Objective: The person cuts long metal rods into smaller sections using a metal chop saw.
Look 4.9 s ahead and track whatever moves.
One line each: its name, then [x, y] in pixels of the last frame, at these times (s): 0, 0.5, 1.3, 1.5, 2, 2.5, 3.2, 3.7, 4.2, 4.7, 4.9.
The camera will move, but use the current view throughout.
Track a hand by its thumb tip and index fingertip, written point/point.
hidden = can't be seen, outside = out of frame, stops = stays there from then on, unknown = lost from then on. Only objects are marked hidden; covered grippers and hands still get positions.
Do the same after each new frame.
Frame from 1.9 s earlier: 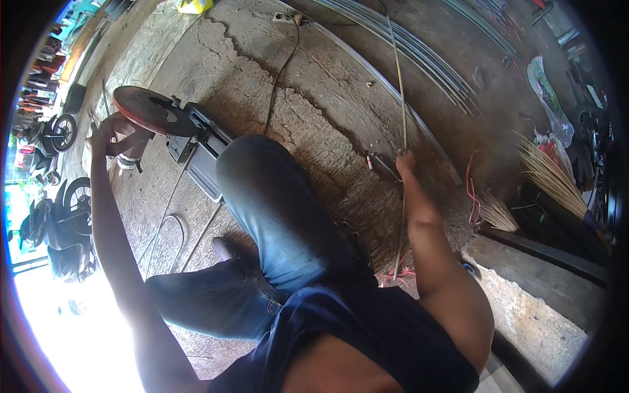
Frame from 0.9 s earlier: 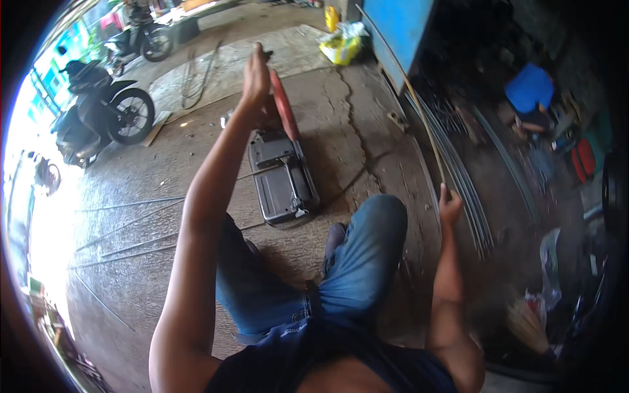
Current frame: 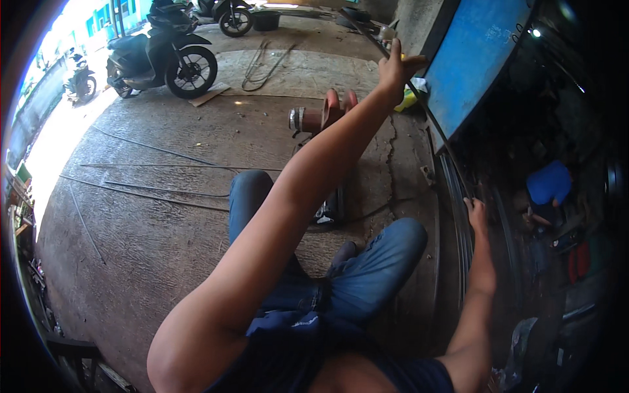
short steel rod: [425, 106] [421, 81] [385, 36] [375, 36] [376, 55] [432, 145] [453, 251] [457, 240] [458, 250] [458, 250] hidden
left hand: [391, 36]/[409, 52] [368, 30]/[374, 18] [193, 26]/[212, 19] [201, 29]/[212, 22] [288, 1]/[301, 0] [376, 54]/[373, 64] [409, 157]/[403, 159] [391, 178]/[390, 178] [394, 187]/[395, 185] [374, 171]/[372, 168] [363, 148]/[362, 147]
right hand: [466, 198]/[472, 203] [486, 159]/[494, 159] [435, 56]/[431, 53] [429, 60]/[427, 54] [469, 142]/[472, 136] [468, 226]/[470, 230] [452, 301]/[452, 308] [456, 268]/[458, 273] [452, 225]/[455, 225] [404, 293]/[405, 293] [439, 259]/[439, 259]

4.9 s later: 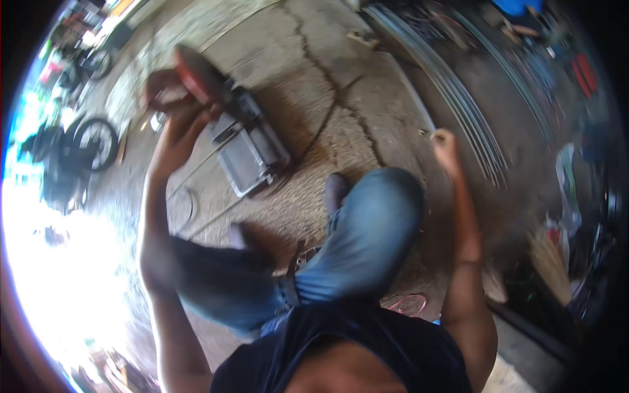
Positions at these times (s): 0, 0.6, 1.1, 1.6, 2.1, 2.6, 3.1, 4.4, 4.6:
vise crank handle: [268, 179] [268, 179] [268, 179] [268, 179] [288, 176] [285, 176] stops
left hand: [203, 116]/[210, 107] [97, 135]/[111, 126] [142, 162]/[140, 157] [156, 173]/[148, 167] [157, 171]/[150, 164] [160, 170]/[154, 163] [161, 155]/[156, 148] [166, 148]/[163, 145] [164, 150]/[161, 149]
right hand: [433, 138]/[432, 138] [251, 22]/[255, 12] [163, 148]/[171, 138] [240, 218]/[249, 214] [294, 179]/[282, 183] [286, 172]/[284, 172] [283, 175]/[280, 177] [293, 199]/[297, 206] [293, 174]/[300, 176]

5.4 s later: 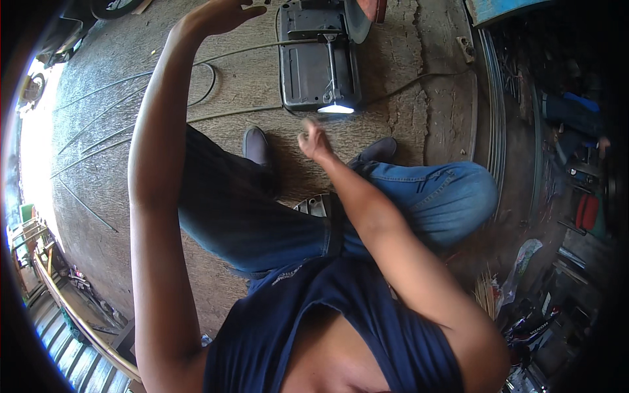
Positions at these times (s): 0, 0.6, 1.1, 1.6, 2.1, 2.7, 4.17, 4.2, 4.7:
long steel rod: [204, 61] [204, 61] [213, 44] [212, 46] [208, 47] [179, 59] stops
left hand: [261, 11]/[245, 4] [204, 20]/[188, 13] [204, 27]/[191, 21] [198, 32]/[186, 26] [201, 28]/[188, 22] [137, 49]/[126, 50] [132, 49]/[117, 59] stops
right hand: [305, 132]/[310, 122] [253, 97]/[255, 96] [249, 54]/[248, 54] [256, 56]/[255, 55] [261, 54]/[260, 49] [259, 50]/[258, 50] [249, 54]/[246, 54] [251, 53]/[248, 53] [259, 51]/[260, 51]

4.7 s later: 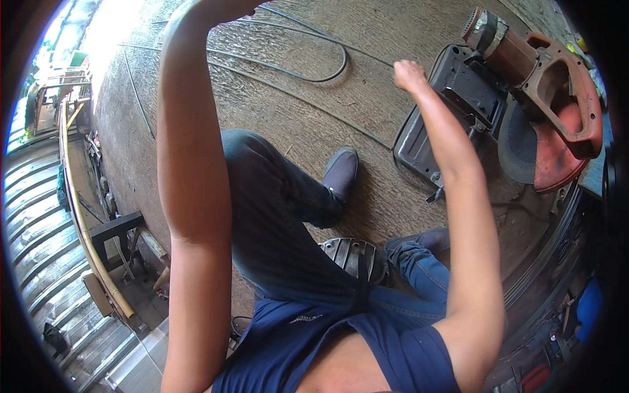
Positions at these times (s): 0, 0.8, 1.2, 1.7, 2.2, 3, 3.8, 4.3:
long steel rod: [324, 38] [333, 41] [327, 42] [330, 43] [359, 53] [393, 69] [389, 64] [387, 65]
right hand: [403, 74]/[403, 73] [402, 71]/[403, 65] [393, 66]/[392, 67] [385, 64]/[386, 62] [388, 65]/[388, 67] [400, 76]/[400, 72] [369, 60]/[369, 58] [370, 63]/[373, 60]

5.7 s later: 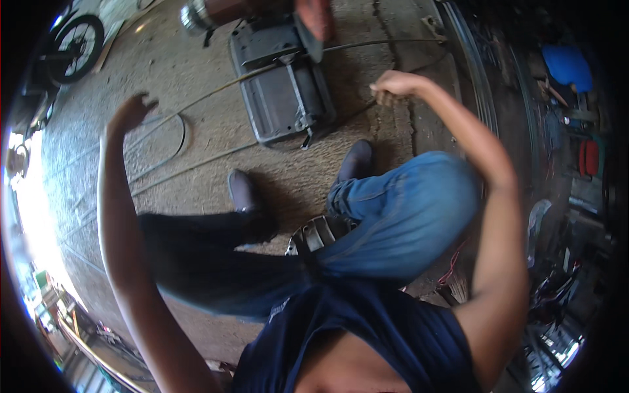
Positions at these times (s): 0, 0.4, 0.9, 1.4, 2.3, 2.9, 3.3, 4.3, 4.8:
long steel rod: [226, 85] [254, 76] [281, 68] [293, 62] [228, 86] [237, 86] [252, 82] [255, 76] [267, 70]
left hand: [154, 104]/[145, 94] [180, 118]/[172, 105] [180, 114]/[174, 100] [184, 115]/[180, 104] [182, 118]/[176, 122] [193, 114]/[196, 116] [188, 129]/[190, 130] [203, 89]/[206, 93] [208, 89]/[209, 92]
right hand: [370, 88]/[374, 98] [351, 48]/[350, 51] [352, 42]/[348, 44] [376, 39]/[371, 40] [352, 55]/[347, 60] [365, 47]/[362, 49] [406, 47]/[404, 48] [357, 50]/[356, 52] [393, 50]/[390, 51]

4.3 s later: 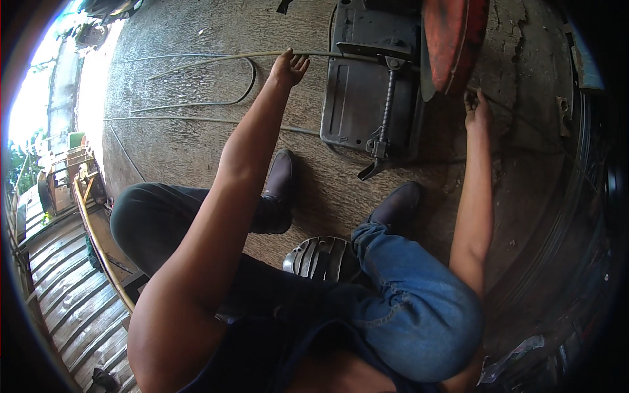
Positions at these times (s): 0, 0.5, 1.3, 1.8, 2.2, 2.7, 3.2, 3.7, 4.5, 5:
long steel rod: [354, 58] [369, 58] [363, 57] [372, 57] [374, 58] [368, 54] stops
red chop saw head: [452, 41] [452, 41] [452, 41] [452, 41] [452, 41] [452, 41] [452, 41] [452, 41] [426, 101] [407, 107]
left hand: [289, 48]/[293, 52] [294, 50]/[296, 53] [288, 45]/[293, 47] [302, 47]/[302, 45] [300, 45]/[298, 44] [249, 14]/[249, 23] unknown
right hand: [477, 89]/[476, 90] [513, 112]/[510, 110] [485, 94]/[479, 93] [479, 92]/[478, 91] [479, 93]/[479, 92] [490, 108]/[485, 108] [561, 79]/[545, 68] unknown

